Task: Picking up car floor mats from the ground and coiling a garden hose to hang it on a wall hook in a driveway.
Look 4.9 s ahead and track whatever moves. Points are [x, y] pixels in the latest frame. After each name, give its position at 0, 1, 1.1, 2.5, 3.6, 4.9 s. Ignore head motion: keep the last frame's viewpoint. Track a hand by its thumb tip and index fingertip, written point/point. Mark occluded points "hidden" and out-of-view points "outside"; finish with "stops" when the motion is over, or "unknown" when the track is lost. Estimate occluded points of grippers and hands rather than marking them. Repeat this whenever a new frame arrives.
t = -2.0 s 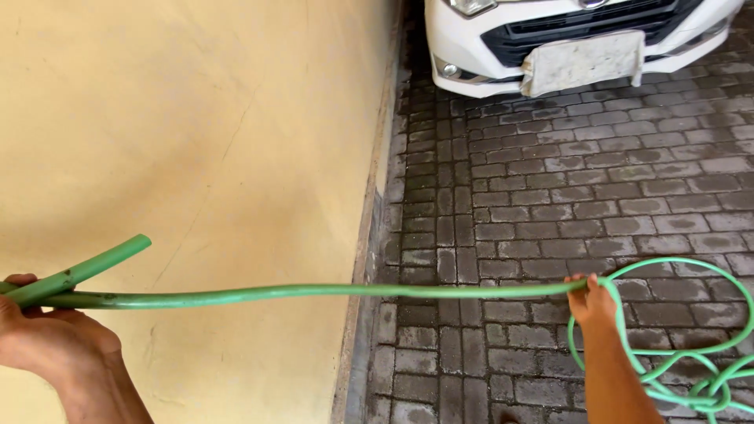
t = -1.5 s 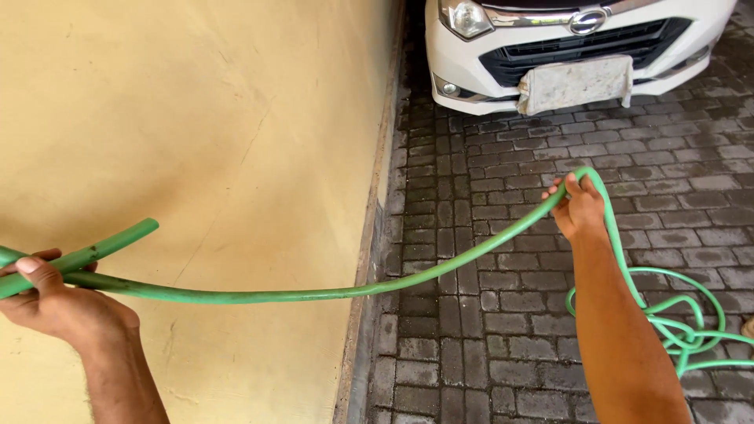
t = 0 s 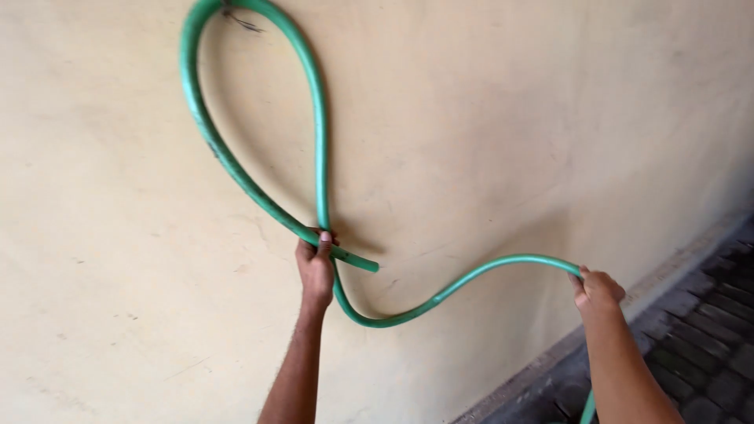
green garden hose: [339, 294] [339, 203] [331, 201] [339, 211] [399, 137] [395, 126]
left hand: [326, 234]/[329, 237] [336, 238]/[342, 242] [325, 239]/[332, 244] [370, 343]/[370, 341] [220, 234]/[221, 224] [264, 354]/[264, 360]
right hand: [577, 271]/[587, 281] [363, 270]/[361, 241] [359, 271]/[359, 239] [336, 280]/[332, 266] [438, 251]/[444, 229] [407, 158]/[418, 119]

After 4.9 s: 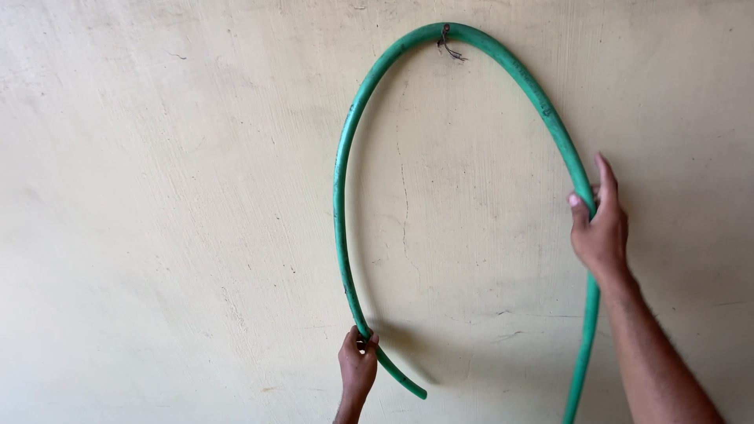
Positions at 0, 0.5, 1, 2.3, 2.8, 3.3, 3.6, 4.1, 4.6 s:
green garden hose: [570, 159] [561, 185] [568, 221] [560, 227] [547, 237] [496, 316] outside outside outside
left hand: [375, 335]/[373, 340] [386, 336]/[383, 337] [421, 334]/[420, 334] [453, 339]/[454, 330] [455, 343]/[456, 333] [458, 363]/[459, 366] [468, 374]/[466, 370] [479, 370]/[475, 381] [476, 379]/[474, 394]

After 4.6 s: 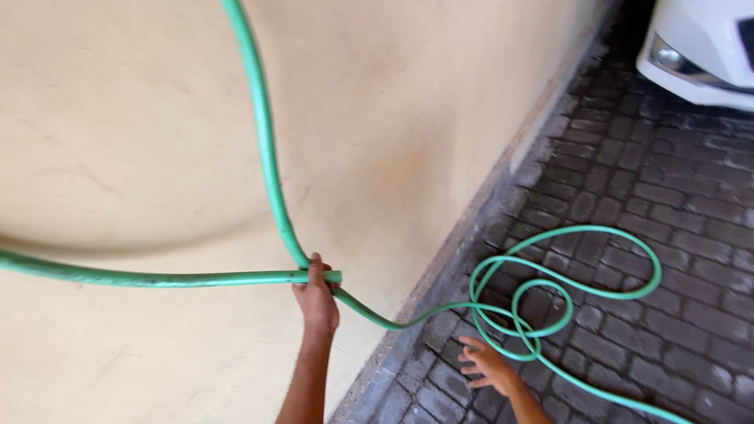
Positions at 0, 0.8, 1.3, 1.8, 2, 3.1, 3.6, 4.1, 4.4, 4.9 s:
green garden hose: [365, 313] [276, 237] [278, 214] [249, 200] [241, 211] [266, 244] [269, 244] [230, 263] [210, 284] [238, 258]
left hand: [316, 257]/[323, 268] [298, 277]/[306, 288] [301, 252]/[311, 262] [303, 219]/[313, 230] [305, 218]/[312, 229] [294, 254]/[315, 262] [315, 255]/[311, 256] [274, 271]/[282, 263] [255, 289]/[261, 282] [290, 287]/[286, 287]
right hand: [466, 347]/[462, 342] [478, 296]/[462, 297] [509, 169]/[503, 168] outside outside [289, 210]/[299, 210] [291, 248]/[301, 257] [420, 317]/[415, 305] [426, 285]/[428, 291] [423, 19]/[428, 32]

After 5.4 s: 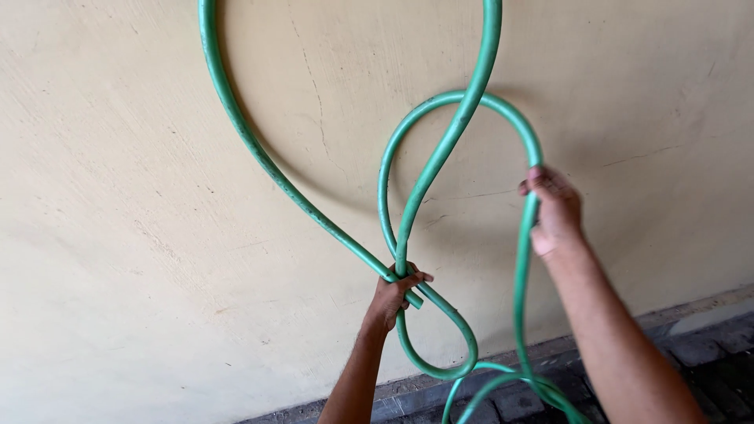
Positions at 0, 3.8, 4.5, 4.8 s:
green garden hose: [404, 236] [362, 246] [369, 236] [350, 231]
left hand: [425, 274]/[420, 272] [398, 249]/[395, 253] [404, 261]/[405, 264] [371, 279]/[378, 276]

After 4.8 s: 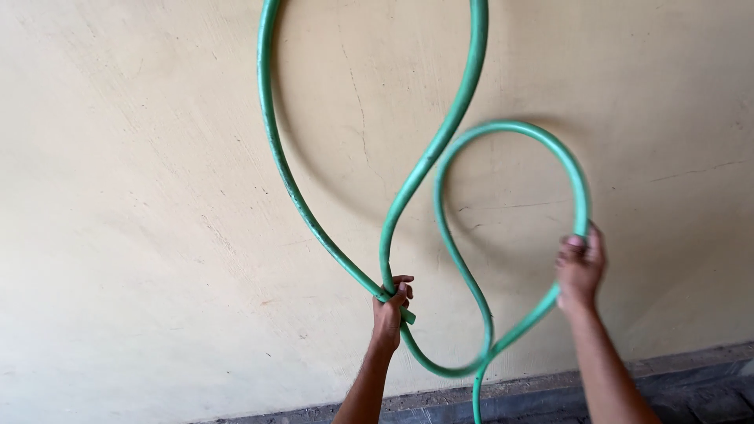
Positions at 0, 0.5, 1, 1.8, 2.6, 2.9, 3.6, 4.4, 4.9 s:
green garden hose: [388, 236] [411, 234] [445, 200] [478, 171] [491, 146] [490, 123] [506, 143] [512, 172] [511, 146]
left hand: [406, 282]/[413, 280] [402, 285]/[409, 287] [430, 293]/[435, 294] [424, 274]/[415, 282] [437, 267]/[437, 267] [433, 270]/[432, 269] [432, 298]/[431, 297] unknown
right hand: [571, 241]/[581, 221] [657, 341]/[673, 338] [412, 249]/[404, 233] [466, 254]/[471, 234] [464, 214]/[483, 189] [471, 153]/[488, 122] [496, 185]/[513, 158] [516, 90]/[532, 57] [508, 180]/[524, 155]

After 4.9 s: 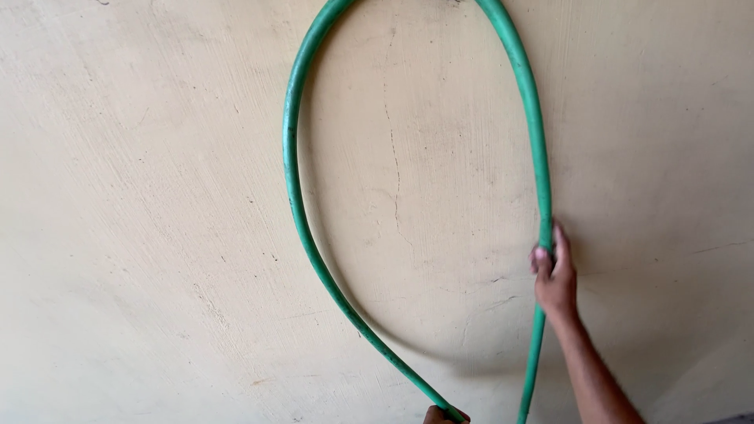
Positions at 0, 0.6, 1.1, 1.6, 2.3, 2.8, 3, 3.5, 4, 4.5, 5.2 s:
green garden hose: [544, 212] [527, 237] [520, 242] [497, 249] [532, 249] [556, 239] [546, 237] [558, 234] [556, 253] [522, 274] [505, 249]
right hand: [543, 249]/[559, 222] [516, 328]/[520, 320] [509, 361]/[513, 356] [465, 380]/[480, 339] [497, 355]/[495, 352] [536, 287]/[531, 275] [532, 297]/[529, 281] [548, 263]/[545, 244] [548, 294]/[552, 283] [503, 360]/[507, 358] [470, 379]/[471, 369]

